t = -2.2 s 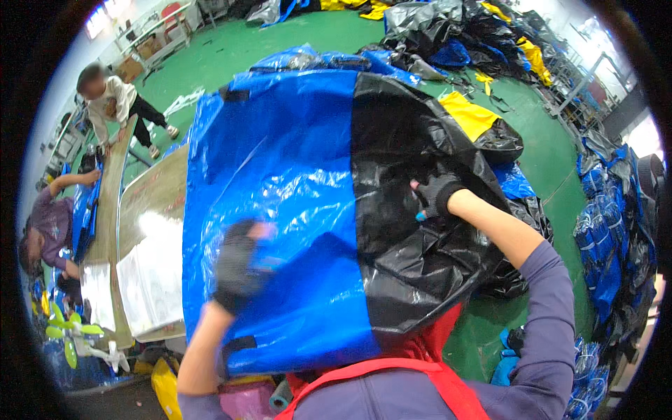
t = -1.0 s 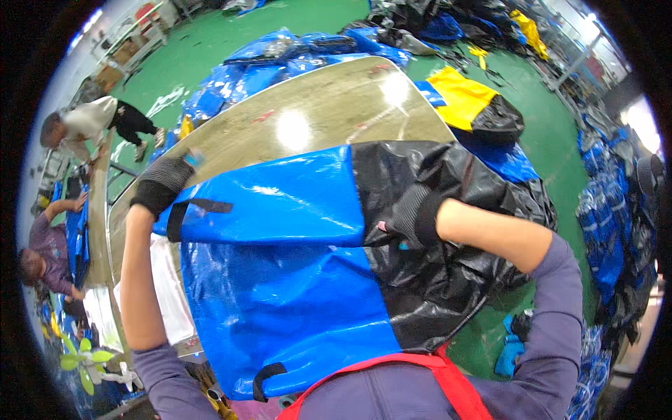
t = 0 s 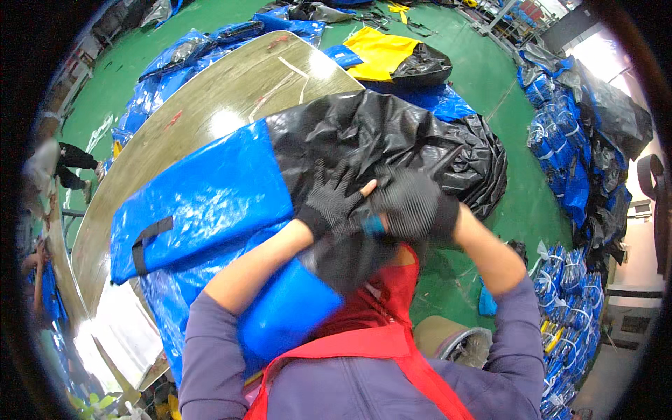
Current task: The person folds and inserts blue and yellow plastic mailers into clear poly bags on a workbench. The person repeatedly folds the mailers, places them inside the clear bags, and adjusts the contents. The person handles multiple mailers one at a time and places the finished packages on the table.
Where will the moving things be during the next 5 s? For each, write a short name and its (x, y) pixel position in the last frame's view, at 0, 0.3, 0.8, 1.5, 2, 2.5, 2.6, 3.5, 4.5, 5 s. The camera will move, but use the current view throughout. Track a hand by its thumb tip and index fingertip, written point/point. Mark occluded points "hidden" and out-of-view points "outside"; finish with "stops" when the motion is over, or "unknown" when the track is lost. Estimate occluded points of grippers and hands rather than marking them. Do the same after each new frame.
blue and black tarp bag: (294, 215) (277, 211) (260, 219) (293, 198) (300, 200) (302, 220) (300, 217) (283, 223) (295, 209) (256, 249)
left hand: (352, 209)/(361, 179) (208, 288)/(220, 269) (163, 313)/(158, 316) (221, 243)/(208, 216) (300, 223)/(311, 199) (239, 260)/(251, 245) (215, 284)/(223, 263) (168, 291)/(140, 272) (363, 199)/(345, 157) (329, 280)/(332, 258)
right hand: (379, 227)/(367, 213) (341, 174)/(350, 169) (349, 169)/(361, 166) (345, 196)/(338, 162) (369, 224)/(365, 205) (335, 148)/(348, 145) (340, 147)/(356, 145) (306, 215)/(286, 177) (432, 140)/(439, 129) (305, 255)/(281, 207)

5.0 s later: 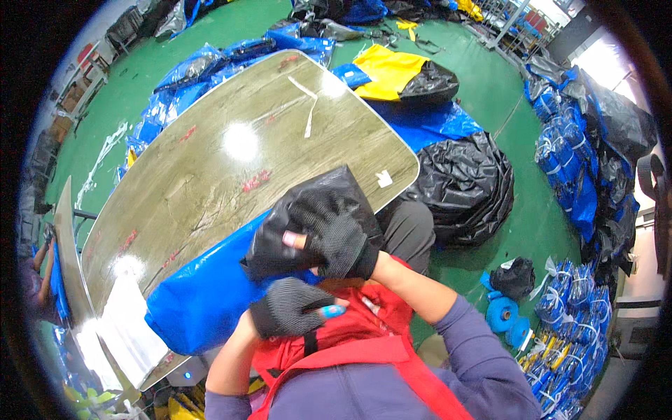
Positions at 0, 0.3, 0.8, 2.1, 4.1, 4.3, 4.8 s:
blue and black tarp bag: (262, 262) (264, 272) (261, 275) (304, 234) (289, 243) (287, 264) (259, 322)
clear poly bag: hidden hidden hidden hidden (199, 261) (193, 270) (192, 244)
left hand: (332, 295)/(336, 274) (294, 253)/(275, 223) (191, 334)/(176, 331) (319, 242)/(315, 200) (223, 263)/(222, 262) (218, 269)/(214, 268) (225, 305)/(217, 292)
right hand: (310, 270)/(288, 224) (280, 266)/(282, 218) (253, 275)/(243, 245) (343, 254)/(335, 239) (319, 225)/(309, 200) (305, 247)/(301, 225) (255, 247)/(256, 236)

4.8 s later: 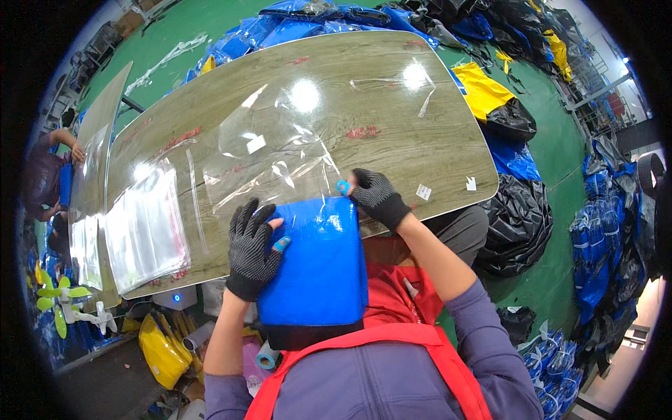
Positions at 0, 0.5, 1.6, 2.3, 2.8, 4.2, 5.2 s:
blue and black tarp bag: (313, 268) (310, 270) (314, 273) (332, 274) (339, 273) stops
clear poly bag: (271, 163) (286, 171) (285, 177) (326, 177) (331, 186) (360, 224) (344, 246)
left hand: (283, 237)/(280, 221) (252, 229)/(241, 218) (265, 233)/(257, 214) (309, 304)/(298, 276) (309, 254)/(298, 235) (306, 284)/(306, 255) (295, 286)/(301, 276)
right hand: (336, 192)/(337, 183) (340, 212)/(351, 204) (365, 235)/(361, 225) (369, 299)/(372, 278) (369, 269)/(374, 233) (377, 303)/(378, 258) (381, 281)/(371, 259)

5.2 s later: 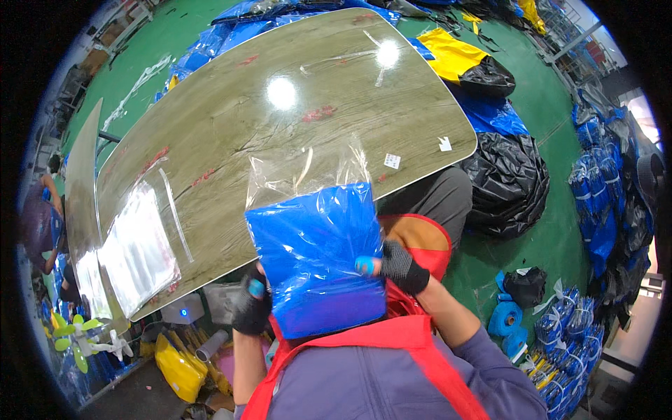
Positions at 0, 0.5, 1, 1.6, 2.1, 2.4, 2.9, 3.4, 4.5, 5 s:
blue and black tarp bag: (319, 260) (334, 254) (325, 253) (339, 259) (311, 232) (326, 253) (325, 255) (331, 262) (323, 265) (347, 221)
clear poly bag: (315, 231) (326, 230) (322, 240) (344, 261) (314, 247) (326, 259) (324, 249) (330, 256) (324, 261) (343, 208)
left hand: (271, 279)/(278, 268) (289, 267)/(281, 236) (286, 249)/(287, 231) (290, 296)/(293, 253) (262, 230)/(229, 179) (275, 229)/(263, 206) (247, 178)/(249, 187) (278, 219)/(285, 187) (364, 153)/(349, 136) (245, 194)/(281, 146)
right hand: (358, 262)/(348, 240) (363, 246)/(357, 229) (352, 239)/(350, 219) (387, 181)/(357, 178) (348, 231)/(364, 144) (353, 233)/(351, 187) (369, 151)/(364, 160) (372, 209)/(354, 185) (349, 120)/(312, 91) (339, 60)/(323, 62)

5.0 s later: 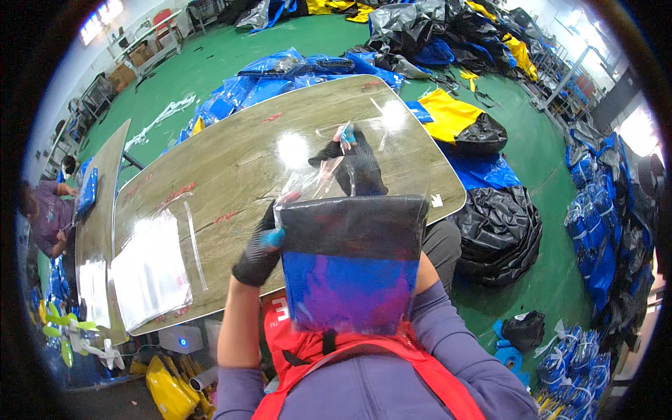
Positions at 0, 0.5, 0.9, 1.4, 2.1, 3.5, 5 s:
blue and black tarp bag: (350, 262) (320, 288) (325, 290) (333, 295) (336, 293) (324, 291) (204, 104)
clear poly bag: (348, 252) (319, 276) (323, 280) (329, 283) (333, 285) (323, 283) (204, 104)
left hand: (271, 230)/(299, 197) (284, 245)/(269, 228) (252, 217)/(259, 212) (260, 198)/(273, 204) (274, 220)/(274, 206) (246, 214)/(263, 212) (177, 97)/(192, 99)
right hand: (349, 129)/(336, 129) (347, 212)/(350, 210) (357, 197)/(358, 202) (284, 207)/(274, 199) (291, 214)/(286, 206) (369, 183)/(355, 183) (465, 205)/(469, 194)

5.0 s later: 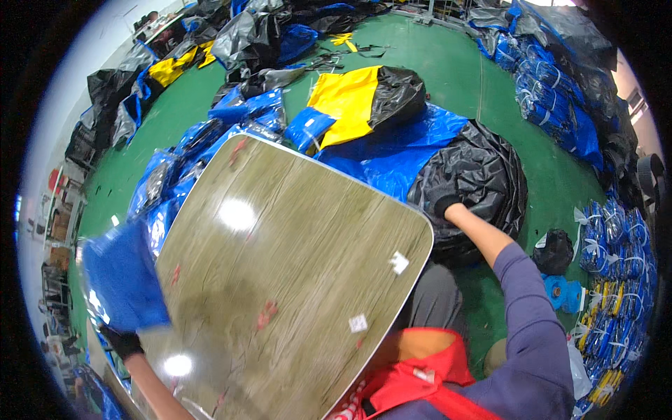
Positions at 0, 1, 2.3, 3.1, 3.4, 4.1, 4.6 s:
blue and black tarp bag: (124, 278) (149, 181) stops
clear poly bag: (124, 278) (149, 181) stops
yellow and black tarp bag: (365, 102) (369, 101) (363, 314) (298, 329) (285, 331) (290, 331) (317, 362)
left hand: (97, 322)/(109, 305) (324, 263)/(299, 238) (185, 369)/(183, 330) (186, 400)/(198, 409) (212, 400)/(188, 392) (326, 263)/(311, 235) (336, 274)/(322, 251)
right hand: (426, 193)/(423, 176) (380, 140)/(374, 125) (452, 415)/(443, 404) (437, 191)/(438, 181) (404, 201)/(395, 178) (307, 135)/(321, 121) (479, 244)/(476, 222)

